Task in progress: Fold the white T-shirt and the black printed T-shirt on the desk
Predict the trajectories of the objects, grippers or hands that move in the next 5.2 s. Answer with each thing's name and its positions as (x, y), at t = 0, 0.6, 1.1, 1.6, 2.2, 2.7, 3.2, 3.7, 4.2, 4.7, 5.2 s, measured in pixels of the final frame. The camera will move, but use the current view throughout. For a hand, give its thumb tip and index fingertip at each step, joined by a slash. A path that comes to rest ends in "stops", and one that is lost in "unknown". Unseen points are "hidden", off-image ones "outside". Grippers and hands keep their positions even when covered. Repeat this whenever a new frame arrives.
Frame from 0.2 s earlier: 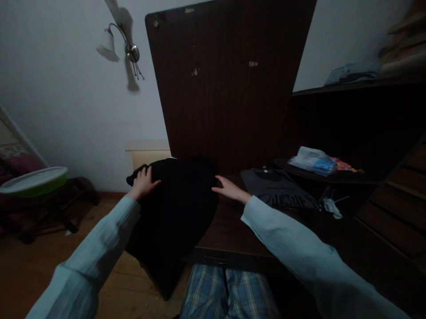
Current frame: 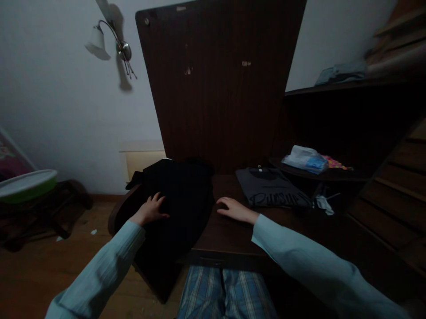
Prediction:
black T-shirt with pink mark: (176, 204) (173, 198) (176, 182) (184, 179) (182, 173) stops
gray printed T-shirt: (270, 188) (270, 188) (270, 188) (270, 188) (270, 188) (274, 187) (270, 181) (237, 196) (241, 200) (240, 202) (247, 202)
left hand: (166, 217)/(165, 199) (160, 219)/(164, 220) (182, 194)/(181, 185) (189, 199)/(184, 189) (192, 187)/(190, 186) (202, 193)/(203, 187) (206, 193)/(208, 193) (204, 191)/(209, 194) (206, 191)/(209, 202) (215, 202)/(214, 193) (236, 205)/(238, 202)
right hand: (218, 212)/(215, 206) (191, 243)/(184, 234) (193, 201)/(193, 194) (210, 200)/(207, 195) (238, 190)/(236, 181) (253, 185)/(253, 186) (252, 180)/(249, 178) (238, 192)/(236, 185) (225, 200)/(225, 200) (210, 232)/(213, 231) (209, 234)/(213, 231)

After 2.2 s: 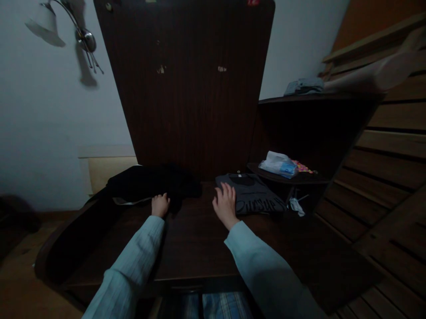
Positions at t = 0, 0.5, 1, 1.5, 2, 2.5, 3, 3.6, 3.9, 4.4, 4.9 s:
gray printed T-shirt: (252, 194) (253, 195) (248, 191) (214, 211) (218, 214) (217, 217) (225, 216) (194, 225) (195, 217) (190, 231) (187, 233)
left hand: (168, 198)/(166, 197) (178, 206)/(180, 198) (183, 206)/(186, 204) (180, 204)/(186, 207) (182, 204)/(185, 217) (192, 215)/(192, 204) (215, 217)/(218, 213) (170, 168)/(170, 159) (104, 178)/(108, 174) (145, 248)/(148, 232) (120, 200)/(120, 200)
right hand: (217, 200)/(215, 190) (233, 192)/(233, 194) (230, 189)/(229, 187) (216, 203)/(215, 196) (204, 213)/(204, 212) (185, 254)/(189, 253) (184, 257)/(189, 252) (231, 232)/(234, 240) (261, 191)/(259, 196) (228, 230)/(227, 224) (249, 252)/(242, 257)

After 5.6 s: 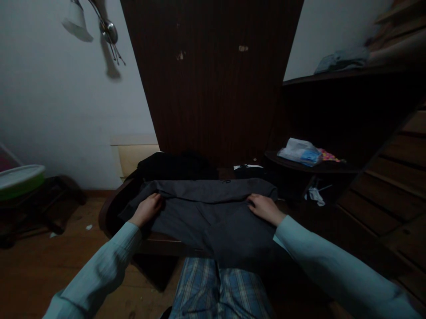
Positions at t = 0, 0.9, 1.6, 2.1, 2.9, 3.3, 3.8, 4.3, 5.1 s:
gray printed T-shirt: (212, 217) (211, 217) (212, 206) (208, 187) (211, 210) (212, 217) (192, 169) (187, 164) (187, 164)
black T-shirt with large white logo: (270, 179) (270, 179) (270, 179) (270, 179) (270, 179) (270, 179) (270, 179) (270, 179) (263, 171)
left hand: (160, 203)/(162, 202) (155, 202)/(160, 202) (129, 184)/(131, 183) (107, 167)/(106, 162) (150, 218)/(149, 198) (146, 230)/(152, 224) (115, 169)/(100, 157) (176, 200)/(177, 189) (192, 200)/(196, 199)
right hand: (250, 206)/(247, 205) (256, 206)/(254, 208) (276, 178)/(275, 178) (290, 155)/(289, 154) (262, 213)/(258, 195) (269, 201)/(264, 192) (239, 163)/(240, 154) (248, 192)/(252, 176) (268, 180)/(269, 177)

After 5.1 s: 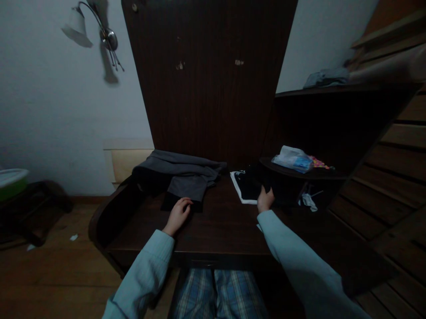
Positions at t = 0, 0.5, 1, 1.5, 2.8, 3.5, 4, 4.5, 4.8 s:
black T-shirt with large white logo: (261, 178) (208, 205) (206, 207) (211, 207) (230, 227) (235, 230) (229, 231) stops
left hand: (189, 207)/(193, 206) (187, 200)/(190, 198) (192, 203)/(189, 203) (212, 221)/(217, 219) (145, 205)/(142, 201) (186, 217)/(184, 222) (161, 219)/(163, 220) (171, 210)/(174, 210) (163, 207)/(164, 210)
right hand: (263, 186)/(265, 184) (209, 218)/(204, 212) (215, 204)/(214, 210) (219, 197)/(218, 194) (283, 209)/(279, 206) (279, 212)/(274, 207) (278, 213)/(275, 208) (277, 212)/(274, 207) (279, 210)/(277, 210)

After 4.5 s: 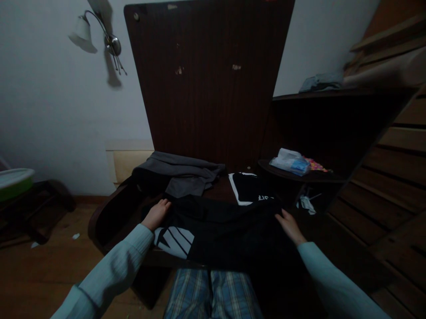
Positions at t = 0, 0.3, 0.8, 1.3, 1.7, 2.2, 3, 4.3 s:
black T-shirt with large white logo: (221, 230) (219, 233) (213, 221) (201, 250) (199, 250) (197, 249) (176, 184) (177, 174)
left hand: (167, 210)/(171, 210) (160, 207)/(161, 210) (135, 183)/(133, 184) (147, 243)/(150, 217) (142, 245)/(145, 237) (144, 255)/(140, 251) (168, 195)/(169, 186) (180, 193)/(178, 187)
right hand: (273, 213)/(269, 209) (274, 211)/(272, 212) (292, 175)/(286, 173) (262, 245)/(254, 224) (258, 233)/(258, 234) (253, 243)/(249, 236) (236, 185)/(239, 178) (242, 199)/(242, 188)

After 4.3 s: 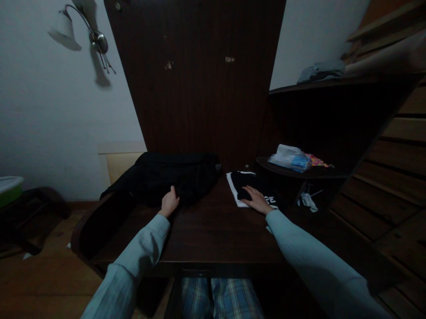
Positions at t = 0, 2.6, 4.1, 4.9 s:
black T-shirt with LIFE lettering and yellow print: (253, 189) (202, 219) (209, 209) (208, 208)
right hand: (242, 201)/(241, 189) (210, 207)/(209, 204) (226, 204)/(223, 198) (227, 192)/(227, 194)

